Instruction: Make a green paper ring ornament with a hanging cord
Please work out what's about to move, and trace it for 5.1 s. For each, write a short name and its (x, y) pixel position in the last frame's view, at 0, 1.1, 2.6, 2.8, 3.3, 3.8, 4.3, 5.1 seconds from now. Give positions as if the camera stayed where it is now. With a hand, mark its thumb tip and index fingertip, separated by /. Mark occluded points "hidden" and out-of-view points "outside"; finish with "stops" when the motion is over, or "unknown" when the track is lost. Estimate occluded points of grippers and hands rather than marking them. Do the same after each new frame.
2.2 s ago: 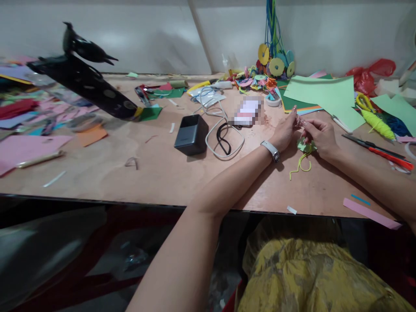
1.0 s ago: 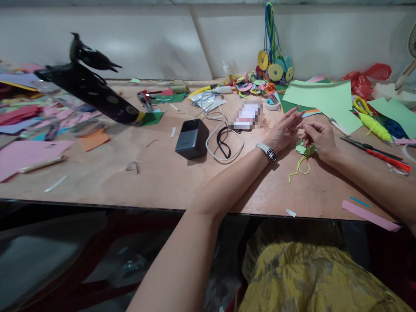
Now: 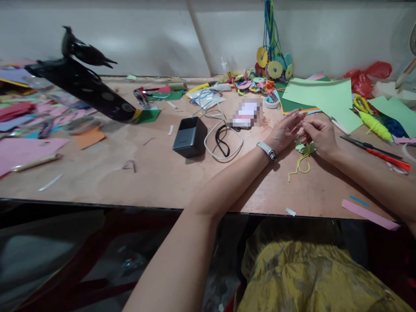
left hand: (296, 114)/(298, 106) (299, 114)/(299, 112) (304, 116)/(304, 113) (303, 117)/(303, 115) (303, 115)/(303, 119) (304, 115)/(302, 119) (304, 116)/(303, 120) (304, 118)/(300, 122)

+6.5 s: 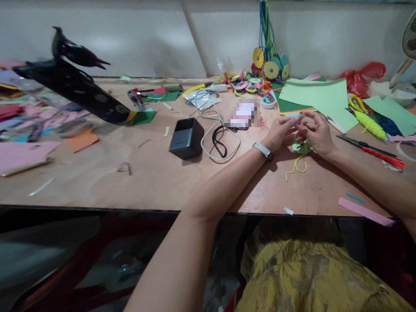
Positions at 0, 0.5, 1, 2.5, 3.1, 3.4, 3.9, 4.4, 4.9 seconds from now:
green paper ring with yellow cord: (302, 146) (302, 145) (301, 146) (304, 143) (306, 138) (306, 135) (305, 134) (307, 136) (301, 141)
left hand: (302, 115)/(302, 125) (303, 118)/(302, 125) (301, 116)/(300, 124) (308, 138)/(305, 134) (312, 136)/(309, 128) (308, 132)/(304, 126) (312, 140)/(311, 132) (312, 141)/(311, 137) (300, 135)/(299, 129)
right hand: (294, 125)/(301, 116) (295, 123)/(300, 116) (296, 124)/(302, 121) (309, 106)/(309, 113) (306, 115)/(306, 119) (312, 111)/(312, 117) (311, 110)/(313, 116) (307, 105)/(308, 112) (302, 112)/(306, 118)

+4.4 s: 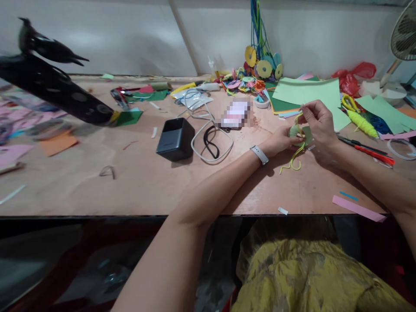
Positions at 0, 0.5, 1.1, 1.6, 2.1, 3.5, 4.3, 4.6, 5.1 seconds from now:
green paper ring with yellow cord: (300, 135) (295, 140) (293, 141) (292, 141) (292, 142) (290, 142) (292, 141) (288, 139) (294, 143)
left hand: (306, 140)/(305, 136) (294, 135)/(293, 128) (299, 110)/(300, 113) (288, 92)/(290, 97) (301, 107)/(293, 122) (263, 102)/(264, 107) (251, 98)/(248, 109) (262, 93)/(259, 107) (300, 107)/(290, 124)
right hand: (300, 104)/(301, 111) (295, 111)/(299, 117) (287, 118)/(295, 122) (284, 120)/(290, 125) (286, 119)/(291, 122) (282, 133)/(292, 135) (287, 134)/(303, 133) (283, 150)/(292, 152) (293, 125)/(300, 129)

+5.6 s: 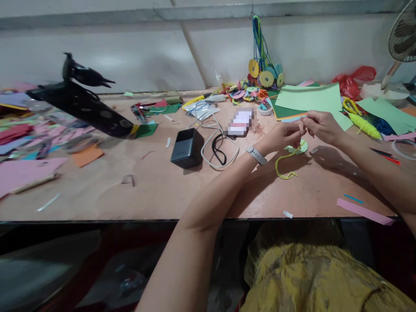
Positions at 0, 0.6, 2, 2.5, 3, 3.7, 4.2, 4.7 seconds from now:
green paper ring with yellow cord: (297, 147) (298, 146) (295, 144) (293, 145) (295, 145) (297, 144) (302, 141) (306, 139)
left hand: (310, 134)/(298, 143) (301, 128)/(297, 136) (293, 129)/(296, 141) (297, 109)/(299, 113) (294, 135)/(283, 139) (300, 154)/(287, 142) (304, 150)/(299, 146) (308, 149)/(305, 146)
right hand: (297, 118)/(307, 130) (300, 107)/(308, 121) (276, 96)/(276, 103) (294, 124)/(291, 121) (296, 121)/(297, 128) (305, 109)/(308, 116) (303, 107)/(307, 116) (304, 102)/(308, 110)

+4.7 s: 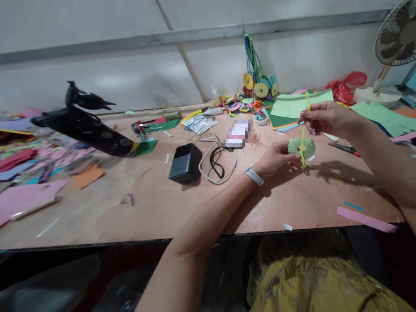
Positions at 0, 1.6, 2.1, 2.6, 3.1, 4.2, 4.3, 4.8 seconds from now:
green paper ring with yellow cord: (302, 148) (287, 145) (287, 142) (285, 139) (284, 137) (291, 148) (297, 147) (300, 146)
right hand: (296, 113)/(301, 120) (282, 141)/(297, 142) (283, 137)/(295, 140) (285, 134)/(299, 138) (288, 136)/(302, 139) (283, 126)/(295, 139) (283, 123)/(294, 136) (289, 111)/(298, 126)

